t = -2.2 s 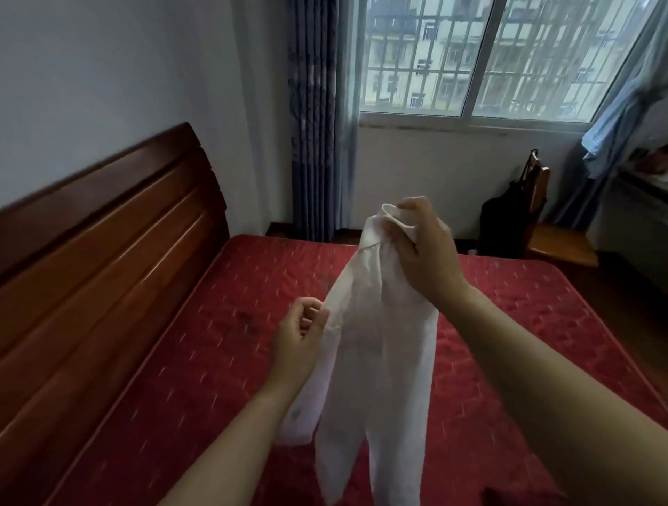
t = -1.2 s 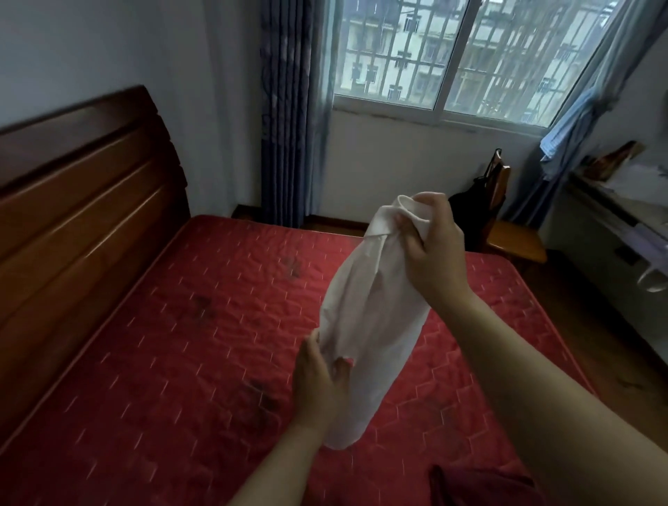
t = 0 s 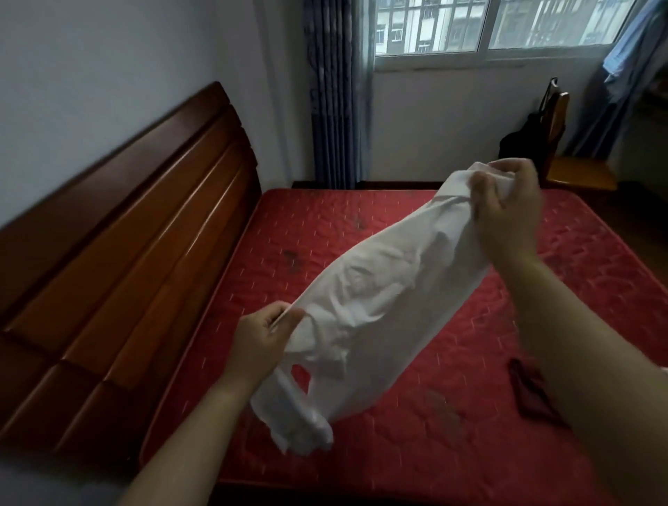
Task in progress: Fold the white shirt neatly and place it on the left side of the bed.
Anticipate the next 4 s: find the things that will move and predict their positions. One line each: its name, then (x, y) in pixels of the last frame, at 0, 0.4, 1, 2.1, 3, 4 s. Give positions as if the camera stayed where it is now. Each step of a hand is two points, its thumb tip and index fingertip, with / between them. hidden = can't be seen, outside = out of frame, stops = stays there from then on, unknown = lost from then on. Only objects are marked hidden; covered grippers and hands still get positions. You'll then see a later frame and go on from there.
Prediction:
white shirt: (381, 303) (358, 347) (332, 314) (335, 338) (320, 340) (322, 340)
left hand: (304, 307)/(297, 327) (254, 316)/(233, 354) (287, 283)/(278, 278) (256, 355)/(251, 350) (250, 375)/(251, 372) (258, 353)/(255, 349)
right hand: (477, 175)/(487, 170) (447, 185)/(458, 183) (348, 244)/(361, 232) (298, 348)/(303, 335) (286, 358)/(290, 347) (289, 373)/(296, 358)

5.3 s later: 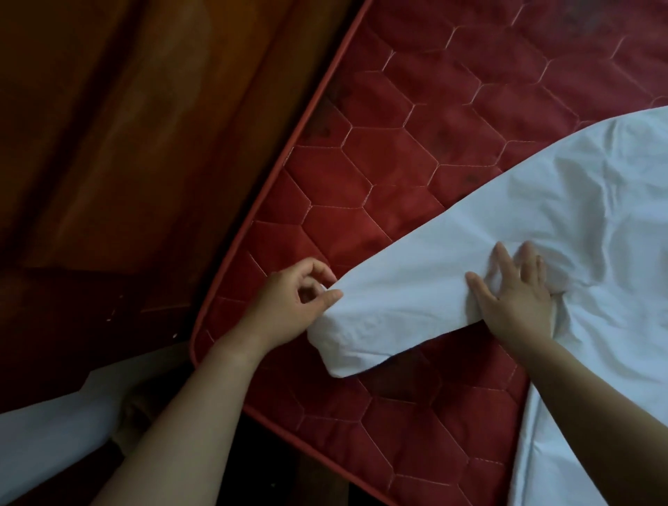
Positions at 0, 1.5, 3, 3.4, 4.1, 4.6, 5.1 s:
white shirt: (590, 276) outside (655, 368) outside (663, 372) (649, 305) outside
left hand: (342, 293)/(337, 283) (521, 361)/(511, 358) (638, 395)/(641, 350) (658, 412)/(667, 365) outside (637, 223)/(659, 185) outside
right hand: (471, 274)/(499, 242) (641, 356)/(667, 319) outside outside outside outside outside

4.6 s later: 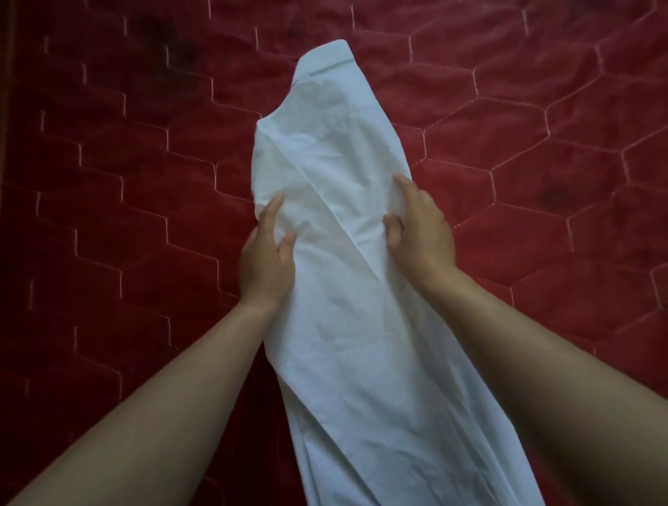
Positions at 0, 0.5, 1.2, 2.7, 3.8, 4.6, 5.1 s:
white shirt: (350, 292) (365, 231) (366, 275) (378, 265) (396, 317) (381, 253) (403, 293)
left hand: (290, 230)/(279, 192) (356, 241)/(354, 205) (333, 434)/(303, 384) (330, 376)/(292, 335) (245, 368)/(247, 360) (331, 262)/(274, 250) (344, 285)/(326, 252)
right hand: (390, 211)/(399, 171) (378, 233)/(381, 194) (462, 451)/(474, 391) (464, 362)/(483, 297) (544, 311)/(548, 277) (440, 229)/(486, 185) (471, 269)/(493, 232)

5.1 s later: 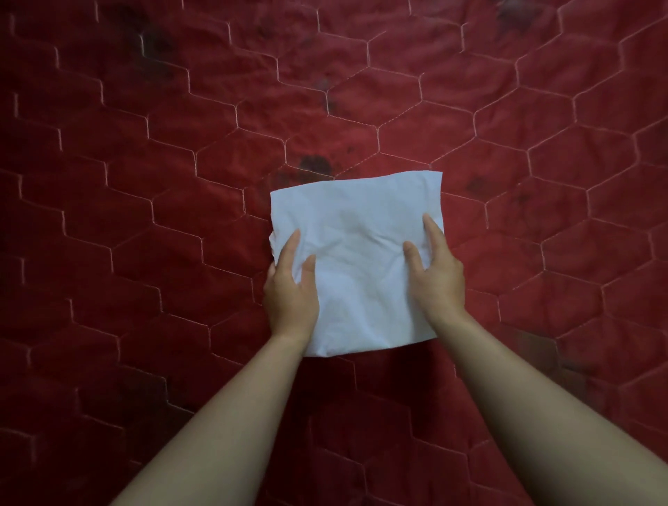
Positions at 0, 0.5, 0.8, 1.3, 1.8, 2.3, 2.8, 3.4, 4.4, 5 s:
white shirt: (358, 263) outside outside outside outside stops
left hand: (310, 256)/(295, 230) (623, 287)/(607, 246) outside outside outside outside outside outside outside outside
right hand: (408, 243)/(426, 214) outside outside outside outside outside outside outside outside outside

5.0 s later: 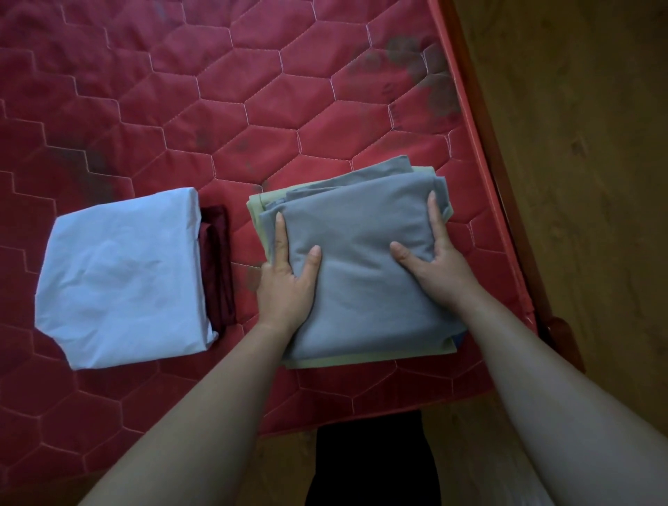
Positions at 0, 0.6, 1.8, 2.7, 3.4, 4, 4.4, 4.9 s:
stack of folded clothes with gray top: (360, 263) (356, 292) hidden hidden outside outside outside outside
left hand: (315, 245)/(277, 210) (290, 282)/(218, 235) unknown
right hand: (387, 240)/(435, 184) (397, 269)/(454, 175) unknown

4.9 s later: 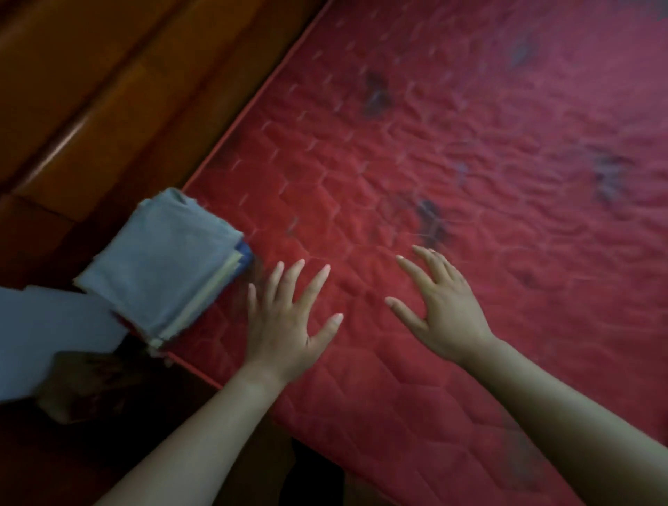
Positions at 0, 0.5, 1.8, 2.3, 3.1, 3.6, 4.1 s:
white shirt: hidden hidden outside outside outside (123, 261) (135, 256)
folded maroon garment: hidden outside outside (632, 416) hidden hidden hidden
left hand: (339, 313)/(325, 268) outside outside outside/(658, 401) (4, 262)/outside (115, 284)/(94, 275) (99, 276)/(64, 269)
right hand: (387, 296)/(398, 257) outside outside outside (98, 202)/(103, 150) (161, 229)/(161, 203) (142, 213)/(143, 185)

